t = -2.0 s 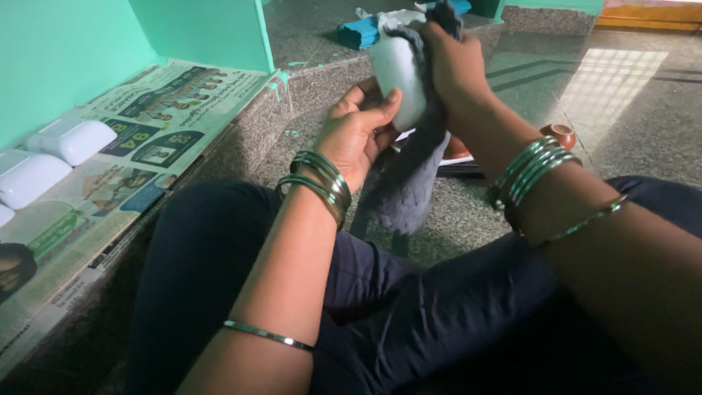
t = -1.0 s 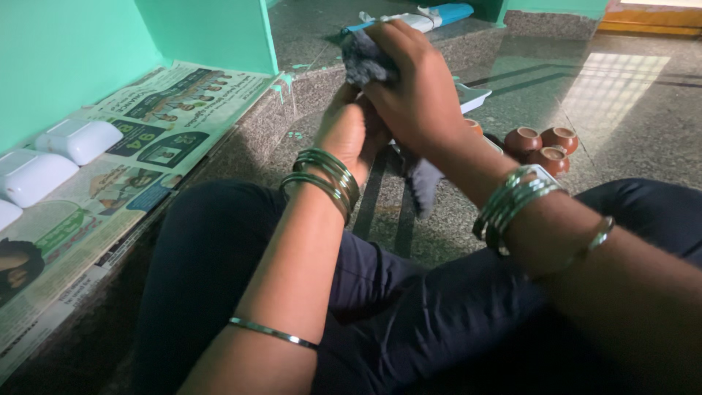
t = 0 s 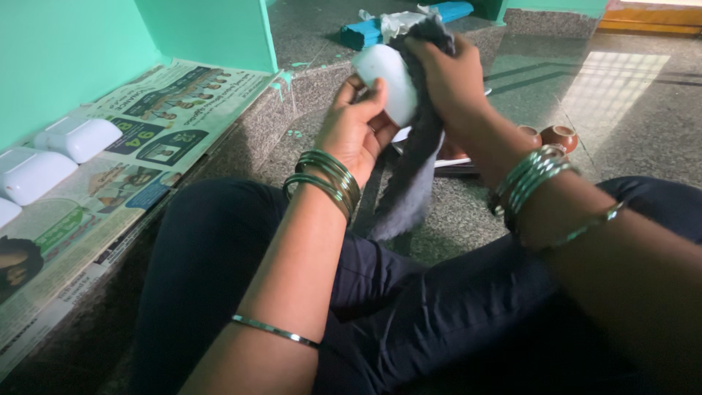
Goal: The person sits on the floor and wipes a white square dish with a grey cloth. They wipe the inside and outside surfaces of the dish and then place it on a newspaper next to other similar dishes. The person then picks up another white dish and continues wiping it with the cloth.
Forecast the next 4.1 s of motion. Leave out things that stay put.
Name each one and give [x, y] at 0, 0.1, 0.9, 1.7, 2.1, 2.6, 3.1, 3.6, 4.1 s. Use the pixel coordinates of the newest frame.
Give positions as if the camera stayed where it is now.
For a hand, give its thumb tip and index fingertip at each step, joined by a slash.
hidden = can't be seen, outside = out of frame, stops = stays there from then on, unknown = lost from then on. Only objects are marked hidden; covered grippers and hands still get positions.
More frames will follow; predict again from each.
white square dish: [388, 83] [379, 76] [373, 64] [343, 40] [379, 88] [372, 53] [344, 69] [363, 91] [389, 91]
grey cloth: [419, 132] [408, 142] [399, 110] [381, 116] [405, 112] [405, 129] [388, 155] [396, 148] [419, 143]
left hand: [381, 83]/[381, 73] [373, 77]/[372, 67] [374, 66]/[373, 49] [350, 49]/[351, 40] [376, 83]/[379, 53] [362, 55]/[361, 39] [345, 71]/[346, 63] [365, 105]/[373, 84] [377, 87]/[382, 73]
right hand: [414, 40]/[414, 38] [415, 48]/[418, 42] [381, 2]/[380, 7] [370, 43]/[383, 22] [367, 8]/outside [409, 19]/[410, 33] [387, 77]/[390, 58] [360, 63]/[378, 30] [417, 41]/[404, 53]

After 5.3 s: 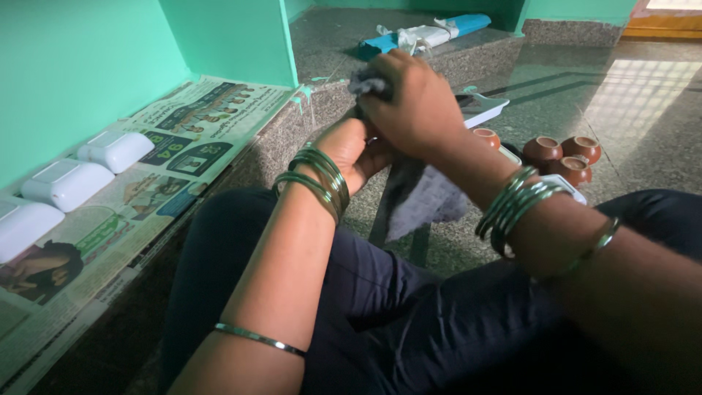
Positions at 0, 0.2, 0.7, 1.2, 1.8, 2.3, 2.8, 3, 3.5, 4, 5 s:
white square dish: [409, 136] [410, 141] [420, 116] [406, 101] [389, 93] [356, 93] [396, 88] [366, 91] [391, 106] [378, 113] [391, 110]
grey cloth: [417, 176] [439, 160] [444, 165] [419, 175] [400, 189] [379, 206] [402, 198] [381, 203] [406, 197] [401, 196] [416, 175]
left hand: [383, 118]/[392, 109] [399, 131]/[405, 101] [411, 116]/[419, 104] [395, 101]/[398, 92] [382, 96]/[377, 86] [353, 99]/[349, 94] [389, 95]/[386, 88] [367, 93]/[365, 89] [385, 113]/[379, 106] [373, 113]/[372, 109] [377, 112]/[384, 104]
right hand: [364, 98]/[371, 71] [385, 75]/[393, 71] [436, 55]/[421, 68] [441, 61]/[412, 74] [436, 86]/[399, 96] [380, 123]/[364, 128] [429, 100]/[411, 105] [403, 115]/[387, 120] [425, 100]/[412, 106] [416, 98]/[425, 90] [434, 73]/[420, 88]

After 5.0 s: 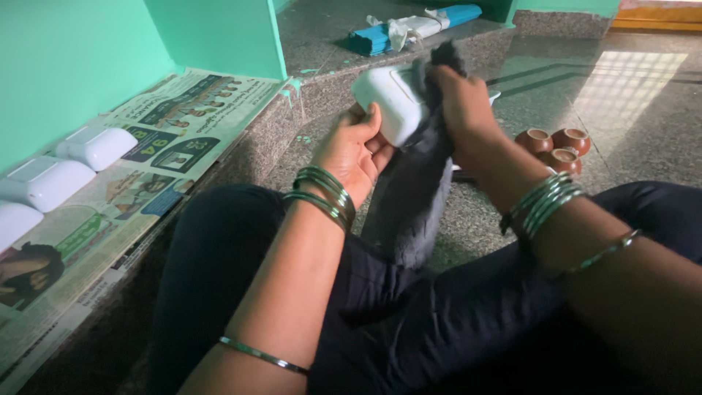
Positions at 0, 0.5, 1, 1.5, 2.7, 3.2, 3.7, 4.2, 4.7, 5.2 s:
white square dish: [389, 104] [394, 116] [384, 108] [395, 90] [362, 119] [368, 124] [366, 128] [373, 133] stops
grey cloth: [415, 170] [418, 177] [411, 172] [425, 165] [399, 180] [401, 190] [398, 192] [414, 191] [413, 202] [417, 204]
left hand: [375, 106]/[382, 98] [383, 117]/[390, 111] [375, 110]/[383, 106] [373, 99]/[378, 90] [331, 79]/[375, 91] [351, 77]/[390, 95] [343, 72]/[405, 101] [346, 80]/[397, 103] [356, 81]/[382, 104] [360, 84]/[365, 88]
right hand: [434, 66]/[419, 81] [430, 73]/[422, 85] [417, 87]/[416, 72] [434, 76]/[407, 87] [386, 94]/[406, 69] [373, 111]/[362, 90] [393, 142]/[361, 126] [389, 137]/[373, 129] [387, 134]/[371, 110] [387, 125]/[377, 113]

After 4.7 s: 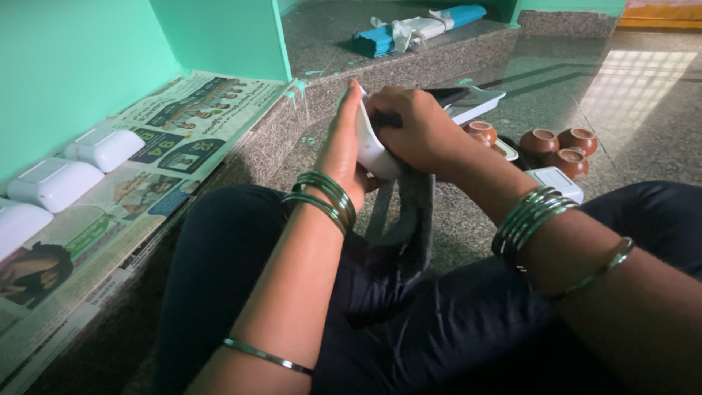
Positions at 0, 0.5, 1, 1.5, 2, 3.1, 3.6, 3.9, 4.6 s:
white square dish: [373, 137] [374, 135] [376, 136] [371, 132] [358, 136] [346, 135] [344, 130] [342, 106] [321, 113]
grey cloth: [411, 203] [414, 204] [420, 194] [418, 170] [438, 131] [399, 223] stops
left hand: [352, 83]/[379, 106] [356, 86]/[362, 90] [359, 83]/[380, 99] [364, 91]/[364, 93] [335, 91]/[334, 100] [305, 102]/[330, 108] [302, 96]/[328, 104] [285, 75]/[328, 75] [279, 80]/[324, 89]
right hand: [384, 135]/[368, 112] [385, 127]/[374, 115] [390, 138]/[369, 135] [427, 105]/[402, 108] [457, 60]/[441, 49] [434, 40]/[417, 11] [404, 46]/[389, 26] [388, 55]/[375, 41] [323, 160]/[334, 136]

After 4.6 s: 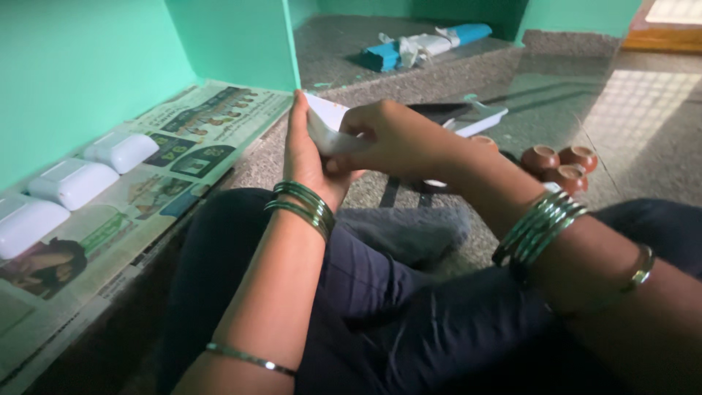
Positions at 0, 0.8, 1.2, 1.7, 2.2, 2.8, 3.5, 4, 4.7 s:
white square dish: [331, 125] [190, 136] [101, 167] [96, 240] [97, 240] [87, 245] [86, 246] stops
left hand: [293, 94]/[334, 103] [139, 93]/[180, 120] [46, 165]/[63, 175] [67, 243]/[70, 258] [64, 243]/[54, 251] [74, 244]/[36, 269] [93, 236]/outside [91, 239]/outside [82, 239]/outside
right hand: [333, 170]/[343, 147] [179, 130]/[171, 67] [116, 131]/[107, 139] [121, 246]/[119, 235] [103, 219]/[108, 226] [91, 238]/[115, 219] [77, 248]/[107, 220] [92, 243]/[111, 217] [92, 249]/[116, 219]

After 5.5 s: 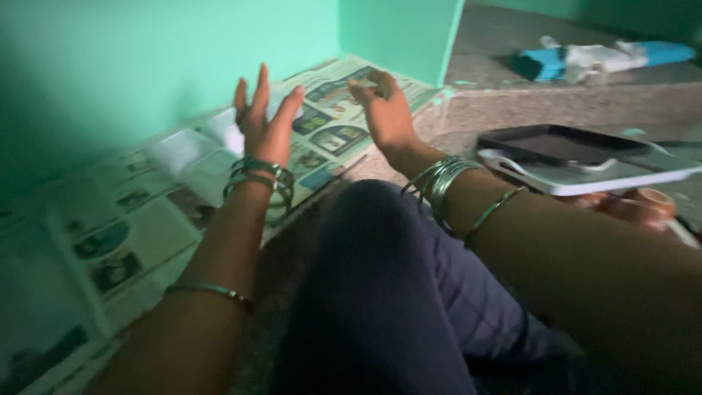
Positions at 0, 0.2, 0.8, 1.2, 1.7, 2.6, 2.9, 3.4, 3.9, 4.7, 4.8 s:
white square dish: hidden hidden hidden hidden outside [688, 294] [632, 279] [561, 251] [511, 224] [481, 194] [478, 193]
left hand: [301, 95]/[261, 67] [383, 75]/[342, 45] [495, 61]/[453, 67] [554, 102]/[517, 106] [635, 171]/[651, 198] [662, 240]/[622, 263] [624, 223]/[586, 250] [568, 207]/[547, 234] [512, 172]/[491, 200] [468, 159]/[480, 172] [466, 158]/[475, 172]
right hand: [352, 83]/[369, 75] [419, 77]/[433, 71] [539, 93]/[541, 92] [604, 127]/[594, 135] outside/[691, 210] outside [657, 261]/[654, 280] [578, 237]/[577, 248] [522, 212]/[514, 227] [491, 217]/[492, 201] [490, 216]/[489, 200]

